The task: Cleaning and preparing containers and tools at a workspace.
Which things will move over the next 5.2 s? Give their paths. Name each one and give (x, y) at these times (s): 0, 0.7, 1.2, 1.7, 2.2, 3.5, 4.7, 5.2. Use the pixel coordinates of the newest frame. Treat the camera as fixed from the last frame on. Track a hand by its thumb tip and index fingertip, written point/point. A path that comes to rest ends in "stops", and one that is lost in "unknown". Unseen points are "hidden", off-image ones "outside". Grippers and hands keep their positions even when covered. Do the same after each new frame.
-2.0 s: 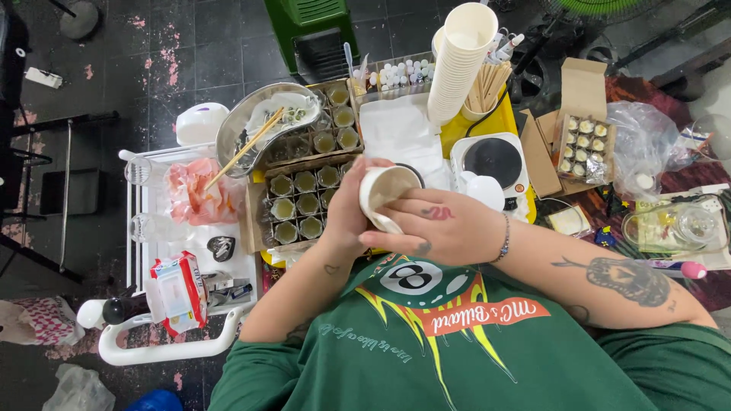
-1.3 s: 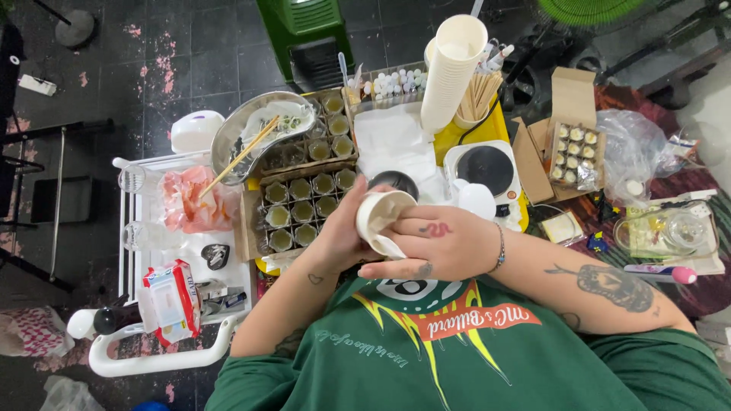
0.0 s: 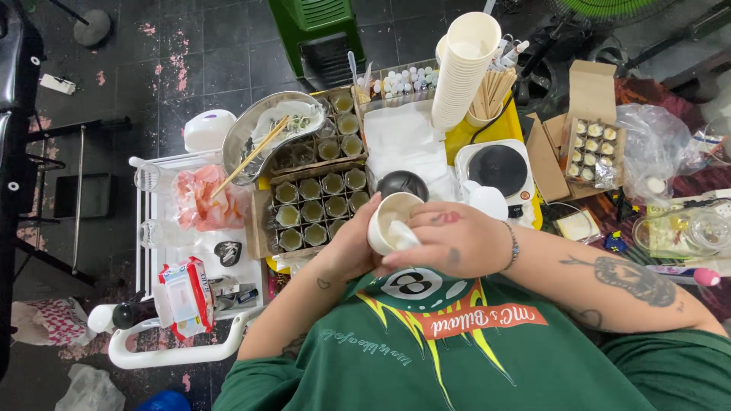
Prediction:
white paper cup: (395, 223) (391, 203) (430, 231) (388, 209) (416, 217) (379, 124) hidden hidden
white paper cup: (473, 38) (473, 38) (473, 38) (473, 38) (473, 38) (473, 38) (485, 31) (464, 67)
white tissue: (401, 234) (407, 219) (396, 196) (395, 202) (408, 258) (558, 191) (539, 215) (520, 205)
left hand: (377, 195)/(415, 209) (396, 221)/(399, 195) (418, 251)/(427, 265) (384, 209)/(399, 186) (332, 171)/(421, 201) (383, 144)/(386, 144) (470, 78)/(461, 70) (454, 101)/(420, 42)
right hand: (414, 264)/(384, 269) (414, 233)/(422, 235) (452, 167)/(393, 201) (392, 271)/(387, 215) (432, 270)/(411, 249) (591, 193)/(573, 168) (564, 209)/(545, 196) (528, 212)/(513, 204)

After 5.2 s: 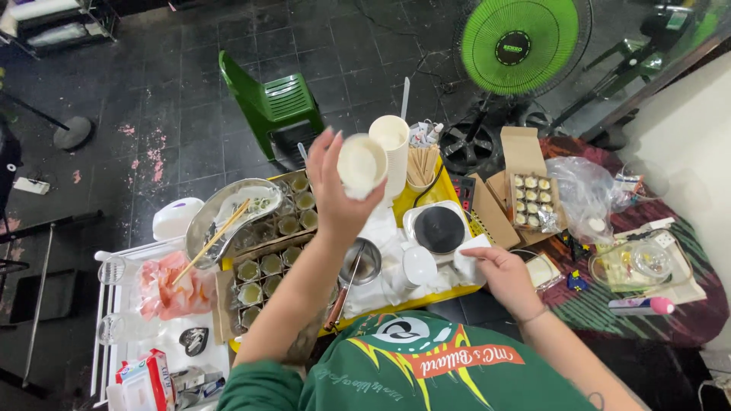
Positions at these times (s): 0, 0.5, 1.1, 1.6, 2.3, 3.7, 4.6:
white paper cup: (361, 164) (367, 228) (401, 233) (360, 232) (309, 278) (323, 268) (301, 274)
white tissue: (471, 257) (427, 230) (442, 226) (454, 223) hidden (339, 258) (343, 259)
white-capped spray bottle: (416, 266) (419, 268) (409, 274) (357, 288) stops
left hand: (382, 177)/(339, 137) (374, 244)/(353, 198) (391, 246)/(405, 215) (381, 246)/(352, 197) (335, 271)/(327, 241) (315, 231)/(347, 233) (336, 283)/(308, 250)
right hand: (478, 264)/(464, 256) (403, 298)/(412, 231) (395, 290)/(401, 260) (453, 243)/(449, 221) (359, 287)/(358, 282) (358, 291)/(328, 282) (343, 295)/(329, 275)

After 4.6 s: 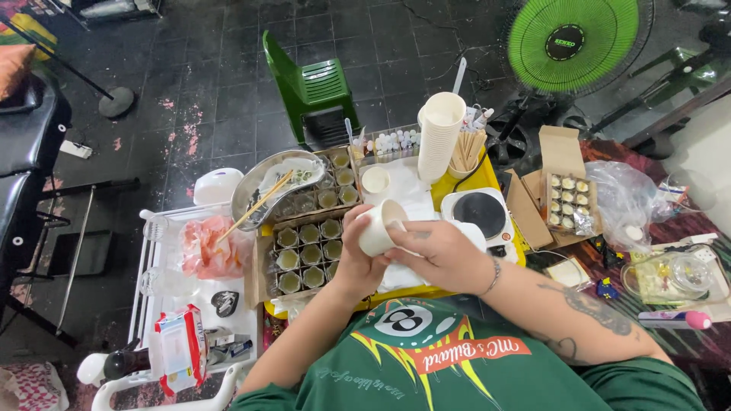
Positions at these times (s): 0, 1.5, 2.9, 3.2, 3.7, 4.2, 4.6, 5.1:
white paper cup: (383, 228) (405, 235) (393, 223) (400, 233) (369, 173) (373, 178) (378, 173) (378, 173)
white tissue: (396, 229) (425, 216) (436, 205) (404, 243) (473, 243) (543, 258) (522, 259) hidden
left hand: (389, 252)/(365, 217) (402, 253)/(401, 252) (387, 234)/(390, 229) (393, 246)/(411, 233) (370, 187)/(372, 180) (391, 188)/(384, 183) (450, 133)/(445, 103) (447, 138)/(435, 124)
right hand: (394, 265)/(382, 244) (421, 258)/(421, 235) (444, 225)/(435, 201) (403, 261)/(394, 233) (479, 262)/(458, 251) (538, 255)/(535, 244) (506, 270)/(508, 247) (481, 272)/(482, 248)

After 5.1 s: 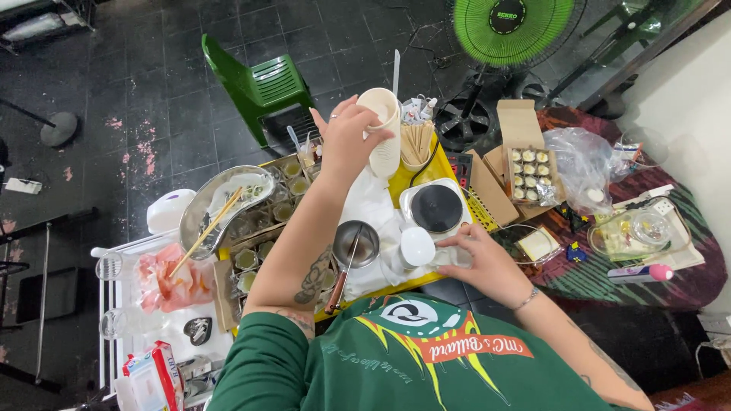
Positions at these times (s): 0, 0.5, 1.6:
white paper cup: (379, 111) (379, 162) (395, 203)
left hand: (391, 139)/(377, 127) (385, 187)/(386, 160) (390, 224)/(403, 209)
right hand: (442, 271)/(440, 246) (408, 279)/(416, 221) (399, 270)/(404, 237)

